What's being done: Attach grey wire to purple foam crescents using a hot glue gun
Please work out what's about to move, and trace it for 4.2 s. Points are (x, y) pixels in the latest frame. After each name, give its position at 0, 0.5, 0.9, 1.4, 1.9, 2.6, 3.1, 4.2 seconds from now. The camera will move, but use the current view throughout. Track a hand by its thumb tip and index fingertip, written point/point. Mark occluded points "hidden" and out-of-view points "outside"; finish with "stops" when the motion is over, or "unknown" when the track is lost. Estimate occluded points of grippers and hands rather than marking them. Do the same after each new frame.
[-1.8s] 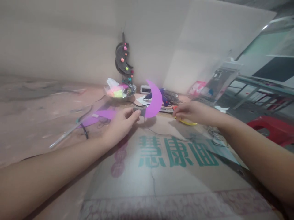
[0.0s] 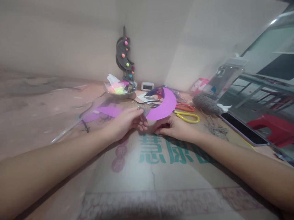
purple foam crescent with grey tip and wire: (169, 106) (168, 106) (160, 98) (160, 98) (162, 101) stops
blue hot glue gun: (156, 92) (156, 92) (156, 92) (156, 92) (165, 87) (190, 116) (180, 124) (177, 124)
right hand: (156, 133)/(153, 133) (176, 106)/(177, 111) (178, 106)/(177, 107) (168, 99)/(168, 92) (159, 96)/(162, 96) (183, 123)/(180, 126) (173, 129)/(174, 132) (172, 128)/(174, 129)

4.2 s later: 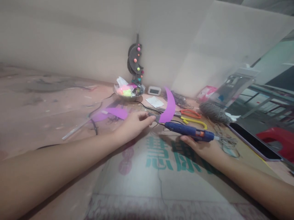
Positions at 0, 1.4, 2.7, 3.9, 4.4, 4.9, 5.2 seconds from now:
blue hot glue gun: (188, 131) (190, 131) (192, 132) (195, 132) (194, 132) stops

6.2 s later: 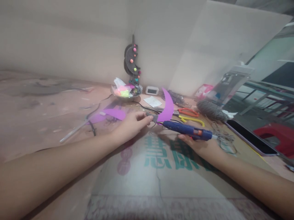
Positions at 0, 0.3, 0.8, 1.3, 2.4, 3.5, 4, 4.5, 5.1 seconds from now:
purple foam crescent with grey tip and wire: (169, 107) (169, 107) (170, 108) (170, 108) (170, 109) (171, 109) (175, 111) (173, 111) (166, 97)
blue hot glue gun: (187, 130) (187, 129) (188, 128) (189, 126) (191, 125) (211, 108) (170, 84) (160, 94) (160, 93)
left hand: (153, 117)/(146, 127) (154, 117)/(145, 127) (154, 118)/(146, 127) (154, 118)/(148, 127) (154, 119)/(149, 128) (153, 116)/(147, 126) (155, 120)/(149, 128) (155, 119)/(148, 127) (150, 110)/(145, 119)
right hand: (177, 133)/(184, 135) (178, 132)/(186, 137) (179, 130)/(184, 131) (180, 129)/(185, 132) (181, 128)/(187, 133) (203, 113)/(196, 120) (166, 90)/(168, 90) (164, 97)/(167, 94) (148, 143)/(147, 138)

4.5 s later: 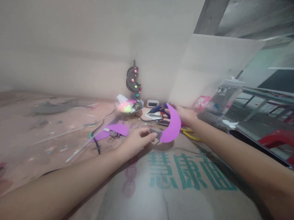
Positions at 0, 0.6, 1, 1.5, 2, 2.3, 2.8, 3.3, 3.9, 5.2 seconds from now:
purple foam crescent with grey tip and wire: (175, 125) (167, 113) (173, 114) (174, 134) (175, 134) (177, 137) (187, 144) (186, 137) (185, 141) (169, 121)
left hand: (157, 134)/(151, 142) (153, 126)/(148, 135) (156, 135)/(153, 140) (155, 134)/(151, 142) (154, 133)/(150, 141) (156, 135)/(151, 144) (159, 140)/(154, 147) (159, 138)/(155, 145) (160, 140)/(155, 148) (162, 142)/(160, 140)
right hand: (165, 111)/(167, 107) (153, 160)/(151, 154) (154, 134)/(158, 140) (171, 125)/(173, 128) (173, 126)/(173, 128) (175, 122)/(178, 124) (179, 119)/(183, 121) (169, 131)/(164, 126) (166, 137)/(165, 139) (167, 135)/(170, 143)

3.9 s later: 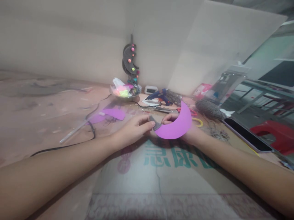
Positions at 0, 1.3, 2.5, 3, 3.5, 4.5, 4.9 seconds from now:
purple foam crescent with grey tip and wire: (182, 125) (167, 106) (171, 105) (172, 105) (166, 102) (172, 105) (167, 103)
left hand: (156, 124)/(151, 131) (158, 126)/(156, 124) (156, 124)/(155, 128) (156, 124)/(154, 127) (153, 118)/(153, 122) (155, 123)/(153, 126) (154, 120)/(152, 126)
right hand: (163, 122)/(162, 124) (163, 119)/(166, 127) (162, 120)/(166, 128) (161, 126)/(163, 129) (161, 121)/(161, 127) (165, 130)/(163, 130) (163, 119)/(164, 126)

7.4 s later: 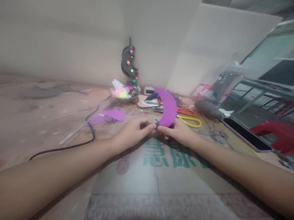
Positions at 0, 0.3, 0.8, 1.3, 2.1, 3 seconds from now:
left hand: (156, 125)/(153, 132) (155, 126)/(154, 126) (156, 128)/(154, 129) (149, 115)/(148, 122) (150, 116)/(150, 124) (152, 120)/(150, 127)
right hand: (157, 128)/(160, 133) (156, 129)/(161, 134) (158, 125)/(160, 131) (159, 121)/(162, 129) (161, 119)/(163, 129) (158, 125)/(161, 131)

